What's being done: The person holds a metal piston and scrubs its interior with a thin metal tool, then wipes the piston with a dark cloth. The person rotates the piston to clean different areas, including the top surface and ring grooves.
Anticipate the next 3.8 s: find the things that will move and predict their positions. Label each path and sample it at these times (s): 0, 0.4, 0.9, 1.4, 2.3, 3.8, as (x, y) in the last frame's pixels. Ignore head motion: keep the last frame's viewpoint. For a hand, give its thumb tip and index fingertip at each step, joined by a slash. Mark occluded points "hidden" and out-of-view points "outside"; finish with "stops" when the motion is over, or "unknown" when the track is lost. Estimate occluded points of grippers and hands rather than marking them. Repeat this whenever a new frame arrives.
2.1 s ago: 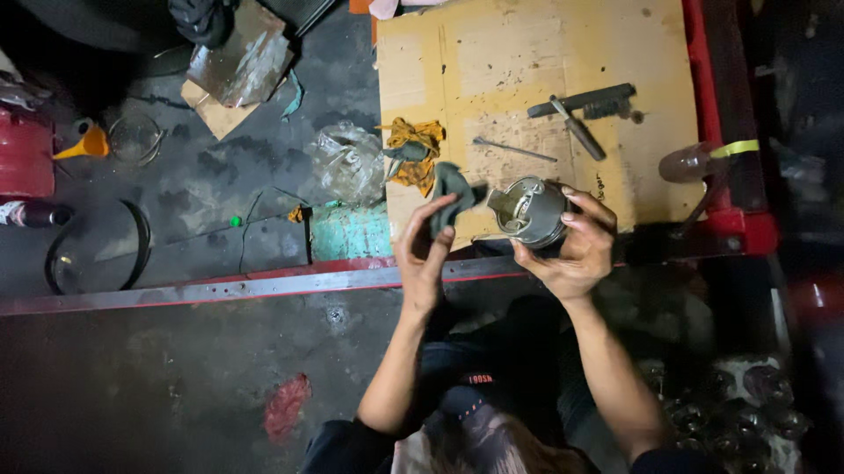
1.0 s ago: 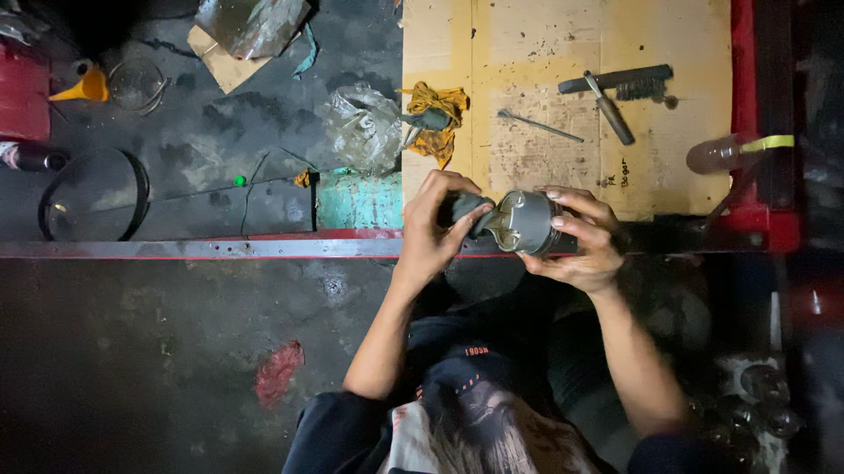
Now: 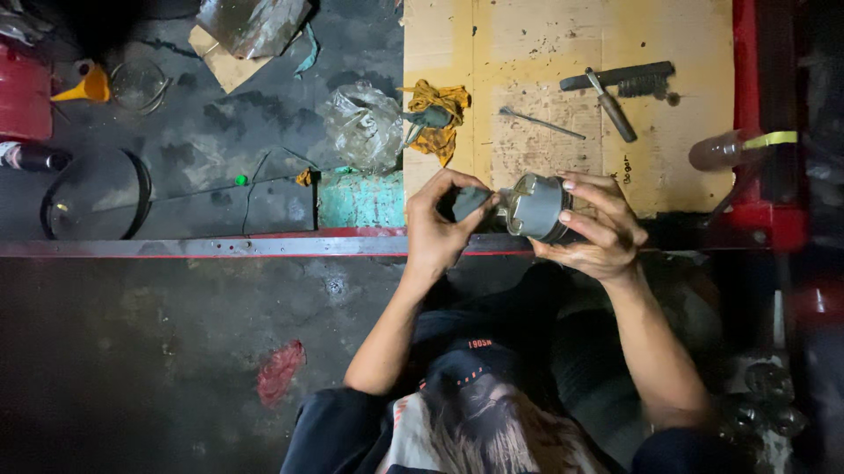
metal piston: (538, 208) (540, 211) (535, 218) (518, 220) stops
dark grey-green cloth: (470, 204) (486, 211) (488, 218) (478, 217) (467, 229) (473, 227)
left hand: (494, 199)/(478, 189) (479, 231)/(495, 202) (478, 237)/(499, 206) (454, 243)/(483, 214) (458, 252)/(480, 228) (465, 243)/(481, 217)
right hand: (526, 237)/(564, 213) (528, 238)/(574, 210) (525, 238)/(565, 216) (510, 246)/(540, 221) (512, 246)/(541, 220) (505, 244)/(535, 211)

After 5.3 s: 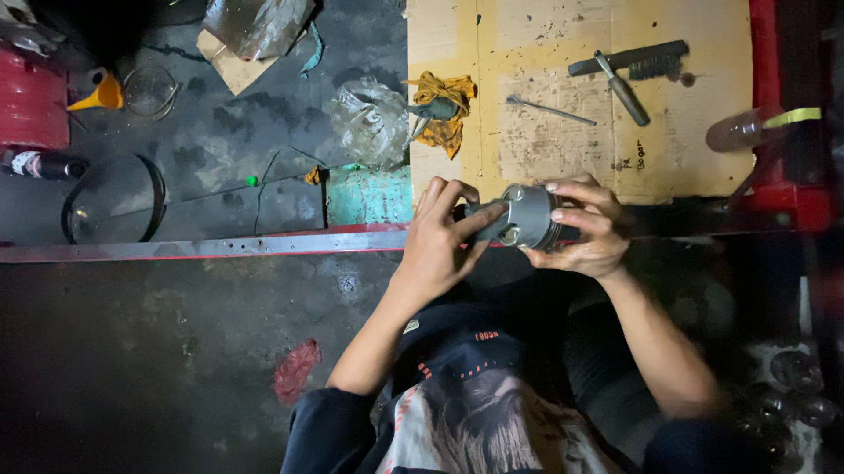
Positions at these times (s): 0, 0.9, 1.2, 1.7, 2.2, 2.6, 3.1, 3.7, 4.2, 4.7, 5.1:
metal piston: (531, 217) (534, 216) (536, 220) (539, 221) (543, 221) (537, 218) (554, 214) (536, 218) (540, 226) (529, 226) (531, 225)
dark grey-green cloth: (483, 221) (486, 216) (505, 215) (501, 216) (501, 216) (500, 211) (488, 209) (500, 207) (509, 226) (497, 224) (489, 240)
left hand: (485, 242)/(502, 205) (495, 240)/(507, 217) (482, 248)/(515, 222) (499, 253)/(511, 229) (494, 243)/(508, 218) (496, 248)/(514, 229) (483, 230)/(494, 200) (501, 248)/(511, 233) (494, 257)/(519, 238) (491, 258)/(510, 238) (491, 257)/(512, 242)
right hand: (521, 251)/(562, 213) (525, 245)/(560, 209) (530, 249)/(562, 210) (535, 253)/(571, 213) (546, 258)/(581, 204) (533, 247)/(566, 209) (555, 258)/(602, 197) (534, 247)/(564, 222) (540, 259)/(574, 209) (529, 257)/(559, 214) (536, 261)/(564, 200)

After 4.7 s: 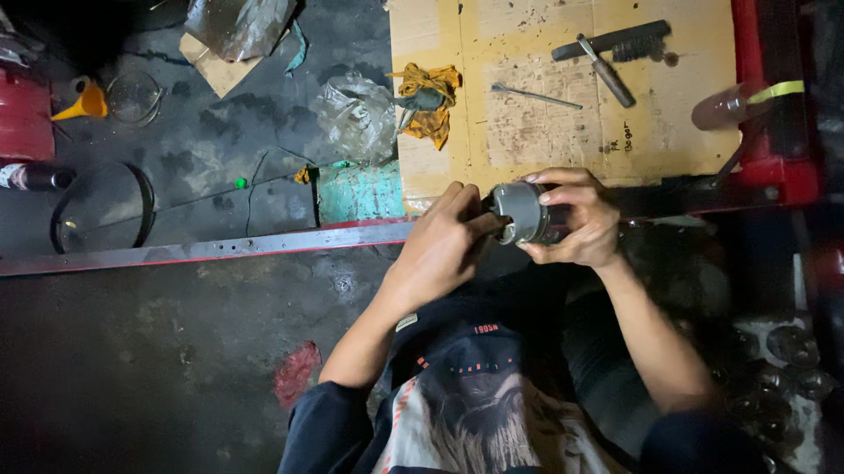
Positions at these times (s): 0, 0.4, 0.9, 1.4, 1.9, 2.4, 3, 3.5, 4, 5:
metal piston: (520, 212) (522, 211) (527, 202) (532, 196) (529, 194) (524, 194) (519, 193) (516, 196) (521, 187) (513, 196)
dark grey-green cloth: (488, 211) (480, 228) (479, 206) (465, 212) (462, 212) (478, 212) (494, 216) (480, 216) (484, 208) (485, 219)
left hand: (484, 246)/(501, 224) (483, 245)/(503, 228) (476, 232)/(483, 208) (471, 222)/(471, 195) (471, 222)/(469, 195) (483, 236)/(484, 203) (496, 245)/(499, 212) (487, 241)/(488, 208) (487, 239)/(492, 208) (491, 248)/(494, 211)
right hand: (522, 243)/(549, 198) (528, 246)/(553, 184) (523, 235)/(563, 182) (515, 231)/(576, 198) (510, 222)/(571, 202) (506, 224)/(562, 204) (512, 213)/(558, 197) (501, 224)/(551, 199) (507, 222)/(551, 191) (513, 233)/(541, 173)

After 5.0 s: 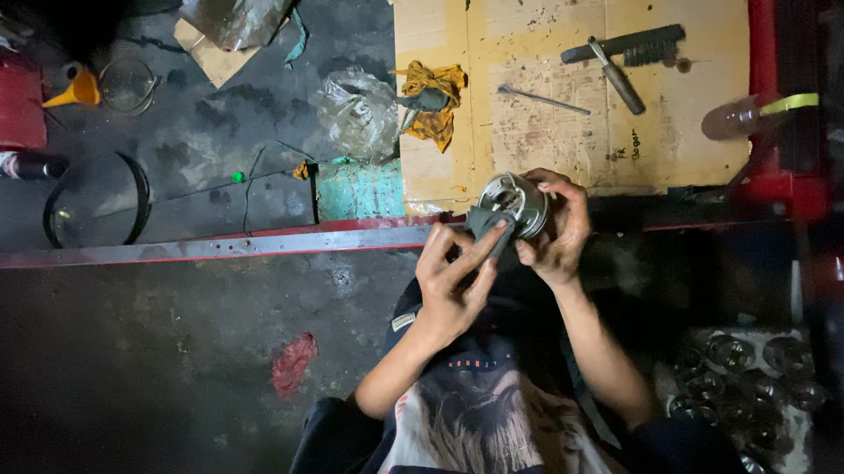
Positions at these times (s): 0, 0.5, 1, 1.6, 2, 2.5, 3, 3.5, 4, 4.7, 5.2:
metal piston: (517, 205) (511, 222) (518, 195) (515, 200) (516, 201) (514, 199) (512, 194) (514, 195) (517, 199) (514, 199) (508, 205)
dark grey-green cloth: (488, 230) (478, 227) (476, 218) (446, 231) (468, 222) (474, 227) (473, 223) (481, 220) (473, 228) (471, 226) (490, 230)
left hand: (493, 260)/(498, 223) (481, 246)/(483, 215) (473, 240)/(471, 209) (440, 229)/(434, 210) (472, 246)/(472, 222) (478, 239)/(475, 219) (478, 233)/(480, 216) (485, 232)/(481, 212) (473, 233)/(464, 217) (477, 225)/(466, 215) (483, 240)/(484, 226)
right hand: (515, 244)/(546, 182) (498, 256)/(530, 209) (502, 232)/(537, 182) (514, 230)/(544, 175) (508, 226)/(535, 177) (506, 225)/(537, 176) (503, 226)/(535, 177) (502, 229)/(537, 175) (499, 233)/(539, 180) (494, 240)/(533, 192) (505, 240)/(526, 199)

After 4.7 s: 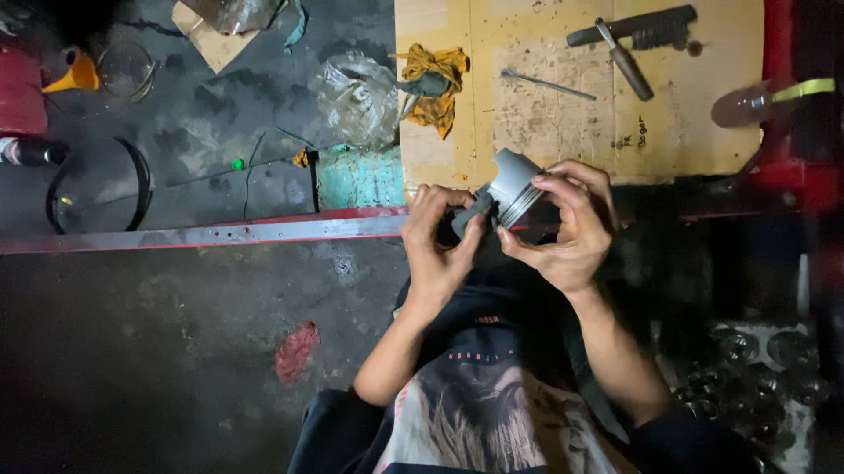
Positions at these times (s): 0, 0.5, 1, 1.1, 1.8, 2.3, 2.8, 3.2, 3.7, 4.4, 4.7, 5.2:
metal piston: (516, 187) (509, 194) (520, 189) (513, 199) (497, 200) (526, 220) (549, 226) (540, 210) (531, 202) (520, 210) (521, 207) (508, 218)
dark grey-green cloth: (471, 215) (490, 219) (488, 223) (484, 231) (464, 217) (433, 192) (453, 219) (478, 221) (476, 217) (477, 211) (475, 212) (462, 197)
left hand: (477, 214)/(466, 203) (483, 229)/(484, 215) (495, 228)/(491, 214) (489, 233)/(482, 222) (477, 211)/(466, 205) (437, 170)/(432, 161) (455, 227)/(459, 204) (482, 255)/(504, 217) (476, 247)/(499, 209) (466, 240)/(487, 206) (471, 236)/(476, 213) (456, 230)/(469, 186)
right hand: (495, 229)/(534, 180) (506, 229)/(527, 187) (509, 225)/(540, 182) (510, 232)/(540, 190) (497, 235)/(511, 176) (532, 258)/(548, 184) (603, 248)/(538, 188) (575, 231)/(541, 177) (563, 223)/(530, 181) (553, 192)/(519, 190) (553, 193)/(522, 194) (537, 203)/(514, 210)

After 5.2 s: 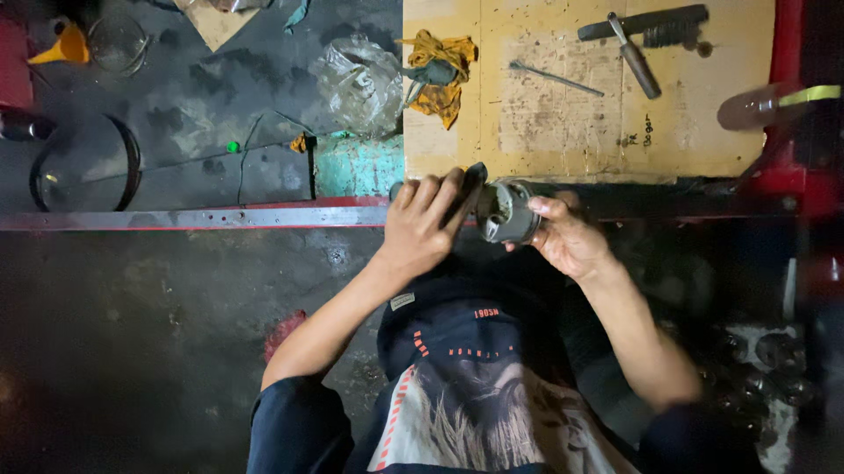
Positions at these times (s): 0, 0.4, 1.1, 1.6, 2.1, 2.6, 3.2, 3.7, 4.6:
metal piston: (509, 212) (509, 207) (507, 204) (510, 191) (513, 193) (521, 189) (519, 203) (508, 206) (516, 195)
dark grey-green cloth: (464, 188) (454, 189) (461, 198) (461, 189) (440, 164) (467, 186) (476, 197) (473, 206) (471, 202)
left hand: (457, 221)/(472, 178) (450, 223)/(468, 190) (468, 216)/(483, 186) (468, 209)/(486, 175) (441, 184)/(445, 162) (441, 177)/(452, 156) (479, 195)/(471, 168) (472, 180)/(462, 184) (470, 186)/(462, 178)
right hand: (539, 198)/(515, 204) (540, 191)/(507, 191) (541, 202)/(527, 211) (544, 190)/(528, 197) (550, 189)/(520, 185) (555, 190)/(525, 178) (550, 205)/(536, 206) (537, 210)/(534, 211) (550, 195)/(523, 178)

